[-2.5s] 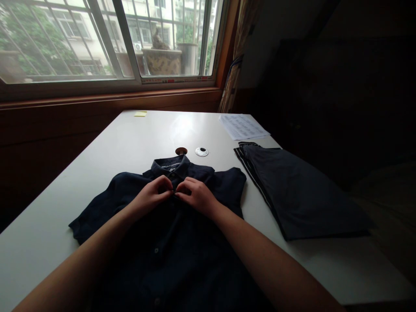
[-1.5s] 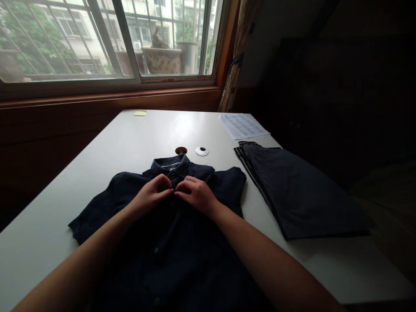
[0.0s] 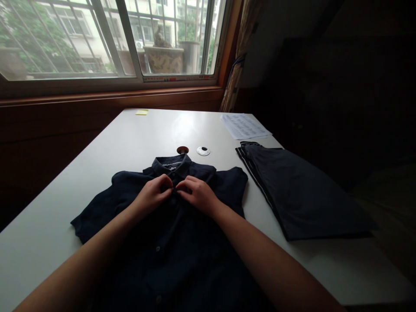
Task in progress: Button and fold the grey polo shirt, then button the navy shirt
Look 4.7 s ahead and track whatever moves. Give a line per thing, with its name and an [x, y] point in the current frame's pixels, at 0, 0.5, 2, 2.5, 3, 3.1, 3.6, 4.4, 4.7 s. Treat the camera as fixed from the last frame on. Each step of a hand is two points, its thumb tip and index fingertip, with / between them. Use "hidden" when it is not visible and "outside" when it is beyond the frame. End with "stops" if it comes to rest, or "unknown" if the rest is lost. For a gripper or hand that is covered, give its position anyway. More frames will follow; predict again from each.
right hand: [179, 193]/[176, 189] [178, 195]/[175, 192] [181, 187]/[178, 187] [182, 187]/[179, 187] [186, 181]/[182, 182] [186, 181]/[182, 182] [186, 182]/[182, 183] [185, 183]/[181, 183] [181, 189]/[180, 189]

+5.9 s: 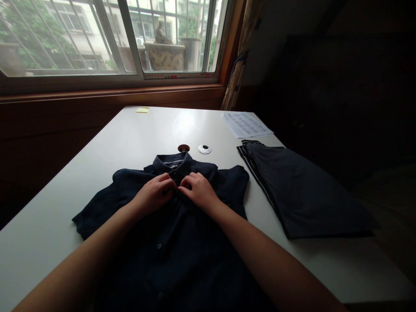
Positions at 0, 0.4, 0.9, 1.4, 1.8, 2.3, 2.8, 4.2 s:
left hand: [170, 191]/[176, 191] [171, 191]/[176, 191] [173, 192]/[179, 191] [174, 188]/[176, 188] [168, 179]/[171, 179] [166, 184]/[172, 183] [165, 208]/[169, 208] [167, 204]/[173, 206]
right hand: [180, 189]/[182, 188] [180, 188]/[183, 188] [183, 184]/[183, 187] [182, 190]/[185, 195] [186, 195]/[186, 194] [180, 201]/[180, 201] [182, 201]/[182, 201] [186, 199]/[185, 198]

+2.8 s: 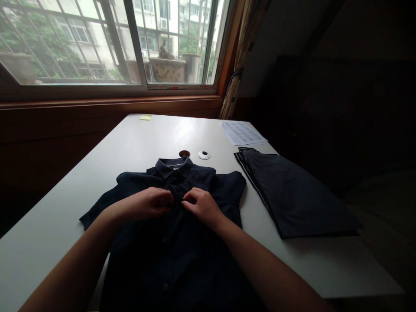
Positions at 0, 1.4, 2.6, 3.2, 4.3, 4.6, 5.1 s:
left hand: [168, 208]/[172, 208] [171, 205]/[175, 206] [181, 203]/[178, 206] [182, 203]/[181, 204] [182, 203]/[182, 203] [182, 203]/[184, 197] [182, 202]/[181, 200]
right hand: [183, 203]/[184, 202] [187, 201]/[186, 199] [186, 200]/[185, 199] [187, 199]/[185, 199] [188, 195]/[187, 203] [188, 197]/[184, 201] [189, 201]/[183, 201]

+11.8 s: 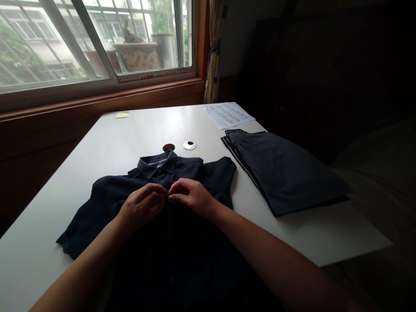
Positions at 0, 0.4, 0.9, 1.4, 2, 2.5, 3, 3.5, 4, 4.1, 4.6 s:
left hand: [164, 198]/[165, 199] [163, 198]/[164, 200] [163, 198]/[164, 200] [164, 198]/[164, 200] [163, 198]/[165, 200] [163, 198]/[165, 199] [164, 198]/[165, 199] [164, 199]/[167, 199] [164, 199]/[168, 200] [164, 200]/[169, 200] [165, 201]/[173, 199]
right hand: [169, 198]/[170, 194] [170, 199]/[169, 195] [172, 197]/[171, 197] [173, 197]/[171, 197] [173, 198]/[172, 196] [172, 198]/[170, 193] [174, 199]/[172, 191] [177, 199]/[173, 194] [181, 196]/[175, 193] [182, 193]/[176, 191] [182, 190]/[177, 185]

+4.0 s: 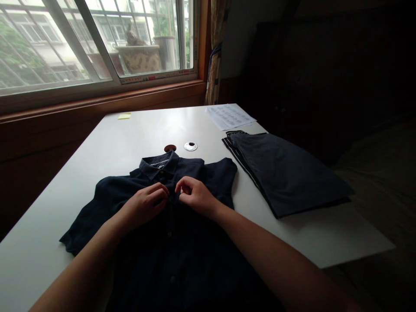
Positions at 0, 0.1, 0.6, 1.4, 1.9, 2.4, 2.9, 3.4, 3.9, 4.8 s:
left hand: [166, 199]/[170, 200] [166, 200]/[171, 200] [167, 201]/[175, 200] [159, 189]/[163, 187] [155, 184]/[158, 184] [152, 188]/[158, 184] [160, 216]/[165, 213] [161, 212]/[164, 215] [165, 209]/[168, 211] [166, 209]/[171, 211]
right hand: [182, 196]/[177, 193] [184, 194]/[178, 191] [184, 190]/[179, 185] [178, 209]/[176, 205] [173, 203]/[171, 201] [173, 200]/[173, 199] [176, 197]/[174, 199] [176, 199]/[174, 199] [175, 199]/[174, 198] [176, 204]/[175, 205]

